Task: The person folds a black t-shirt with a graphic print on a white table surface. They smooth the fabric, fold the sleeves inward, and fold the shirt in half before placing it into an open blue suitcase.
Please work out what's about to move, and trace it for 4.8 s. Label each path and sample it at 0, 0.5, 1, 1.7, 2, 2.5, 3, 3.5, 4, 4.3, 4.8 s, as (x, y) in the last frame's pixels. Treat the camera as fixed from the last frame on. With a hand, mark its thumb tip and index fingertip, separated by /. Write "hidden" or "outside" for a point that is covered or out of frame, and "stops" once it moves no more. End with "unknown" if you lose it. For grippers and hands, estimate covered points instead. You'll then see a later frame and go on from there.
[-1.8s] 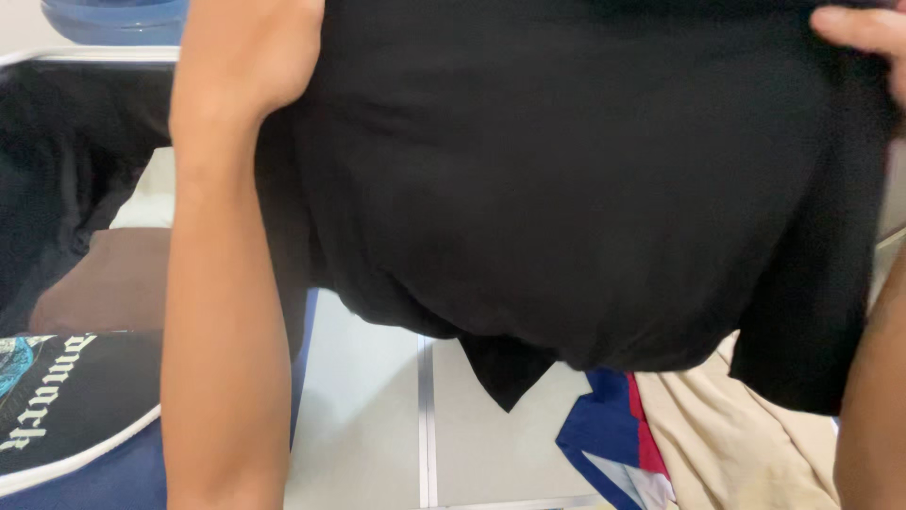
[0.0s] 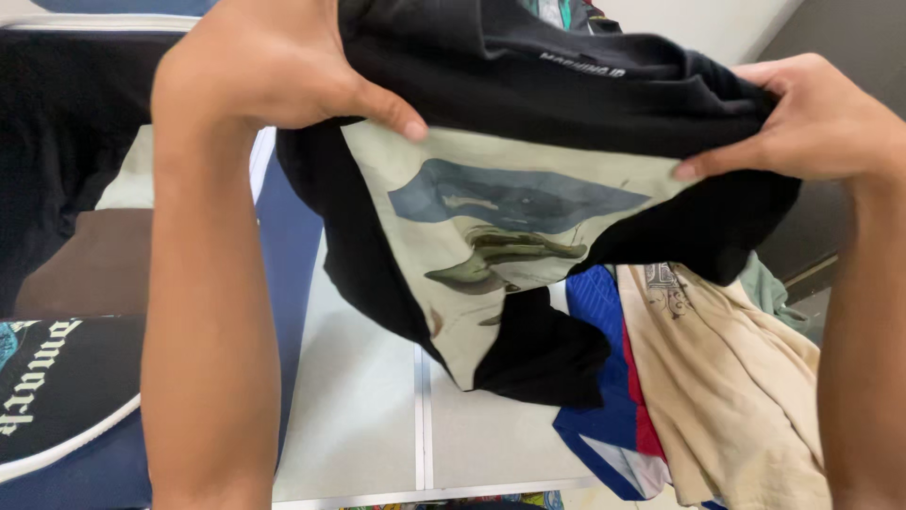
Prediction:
black t-shirt with graphic print: (510, 234) (539, 179) (508, 294) (472, 445) (466, 447) (469, 432) (475, 429) (470, 353) (468, 312) stops
blue, red and white jersey: (609, 390) (609, 390) (609, 390) (609, 390) (609, 390) (609, 390) (609, 390) (609, 390) (609, 390) (609, 390) (537, 212)
left hand: (391, 34)/(373, 10) (386, 1)/(374, 9) (340, 60)/(326, 46) (406, 319)/(392, 300) (392, 336)/(375, 338) (397, 270)/(380, 246) (437, 321)/(413, 277) (436, 257)/(415, 220) (440, 217)/(422, 185) (450, 241)/(427, 210) (451, 246)/(428, 215)
right hand: (697, 176)/(697, 118) (797, 21)/(783, 23) (828, 30)/(804, 19) (564, 293)/(546, 275) (536, 334)/(539, 327) (533, 281)/(543, 254) (494, 331)/(530, 284) (486, 267)/(517, 228) (490, 223)/(516, 196) (583, 234)/(589, 220) (594, 316)/(592, 290)

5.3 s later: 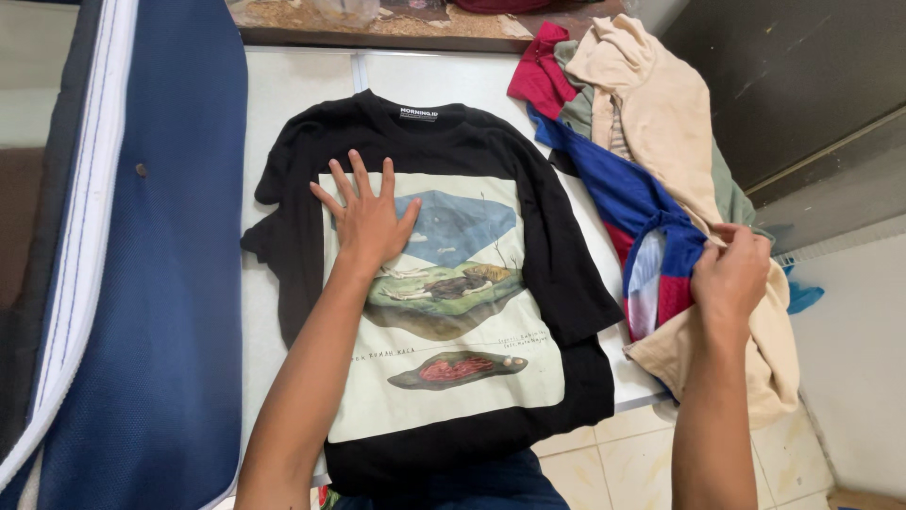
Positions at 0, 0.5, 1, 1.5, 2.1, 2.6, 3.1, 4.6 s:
blue, red and white jersey: (644, 234) (536, 269) stops
beige hoodie: (691, 220) (676, 234) stops
right hand: (715, 238)/(719, 227) (553, 246)/(572, 236) (679, 156)/(691, 123) (567, 162)/(578, 126) (505, 155)/(507, 137) (533, 92)/(542, 75) (523, 166)/(532, 133) (574, 150)/(581, 137)

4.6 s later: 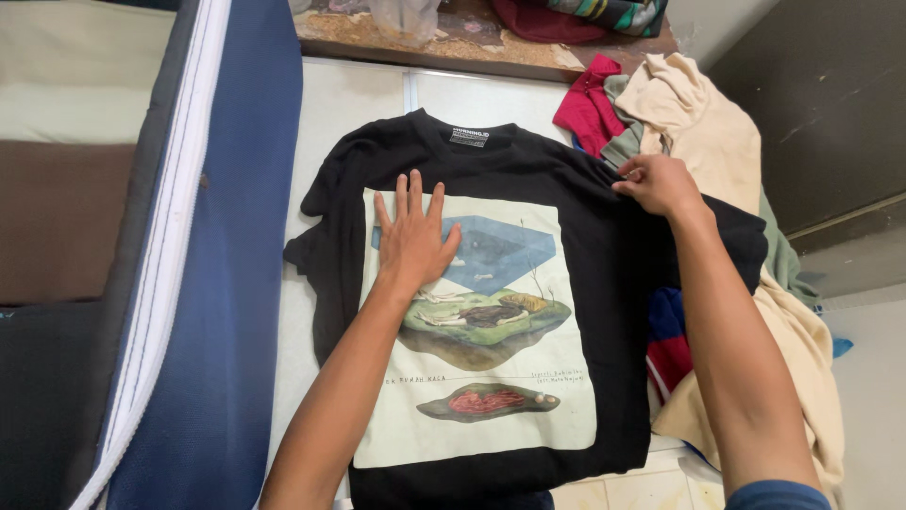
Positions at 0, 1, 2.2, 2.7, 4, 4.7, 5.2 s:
right hand: (618, 186)/(626, 173) (710, 208)/(735, 198) (782, 200)/(797, 189) (783, 189)/(809, 156) (523, 179)/(554, 144) (657, 182)/(666, 162) (691, 236)/(698, 209)

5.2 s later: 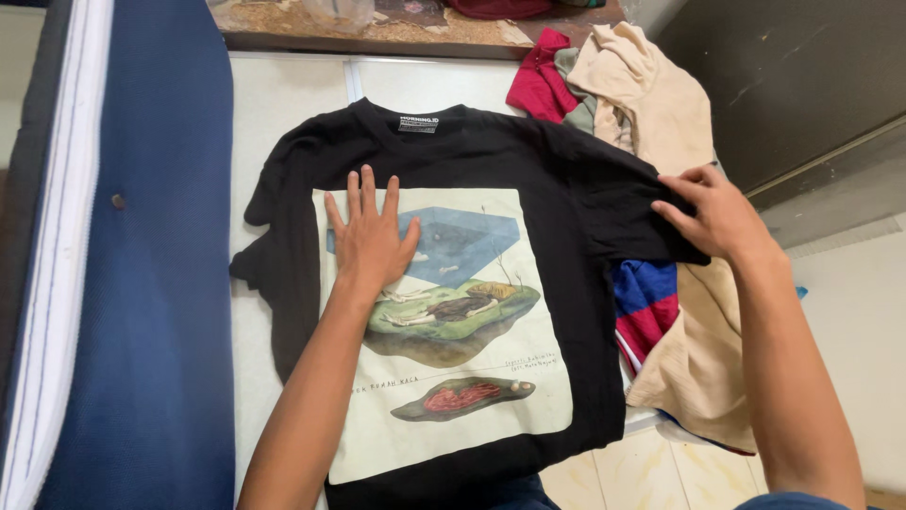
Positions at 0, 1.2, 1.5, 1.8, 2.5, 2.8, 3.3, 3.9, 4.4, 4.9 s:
right hand: (657, 208)/(663, 180) (693, 189)/(715, 180) (707, 170)/(707, 179) (725, 189)/(726, 163) (701, 177)/(724, 158) (648, 136)/(649, 122) (613, 147)/(624, 133) (695, 130)/(709, 118) (700, 161)/(720, 149) (638, 240)/(661, 184)

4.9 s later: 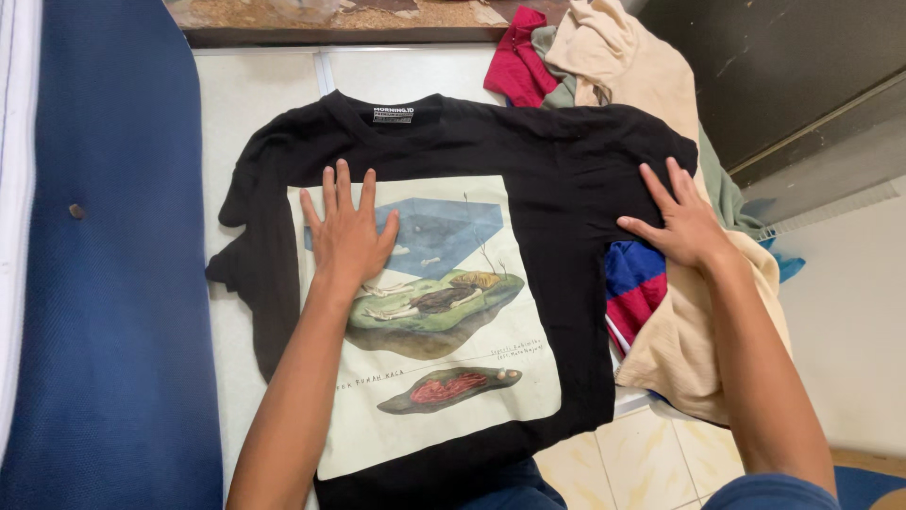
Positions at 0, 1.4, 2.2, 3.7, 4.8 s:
black t-shirt with graphic print: (428, 283) (439, 287) (453, 288) (418, 281) (427, 280)
left hand: (394, 213)/(368, 172) (395, 210)/(366, 166) (398, 211)/(368, 166) (395, 207)/(372, 171) (389, 211)/(381, 186)
right hand: (623, 226)/(645, 168) (457, 157)/(484, 120) (511, 121)/(512, 102) (220, 181)/(218, 169) (424, 231)/(425, 228)

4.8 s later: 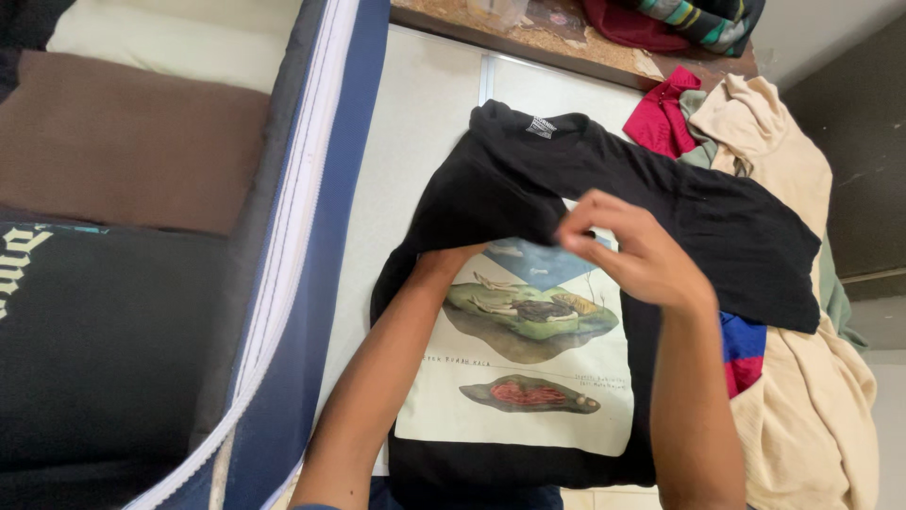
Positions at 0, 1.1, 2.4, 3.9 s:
black t-shirt with graphic print: (531, 290) (513, 302) (515, 291) (520, 290)
left hand: (498, 214)/(496, 188) (418, 138)/(448, 118) (400, 119)/(458, 113) (402, 120)/(447, 114)
right hand: (569, 248)/(568, 245) (484, 111)/(496, 94) (502, 138)/(508, 110) (597, 163)/(633, 145)

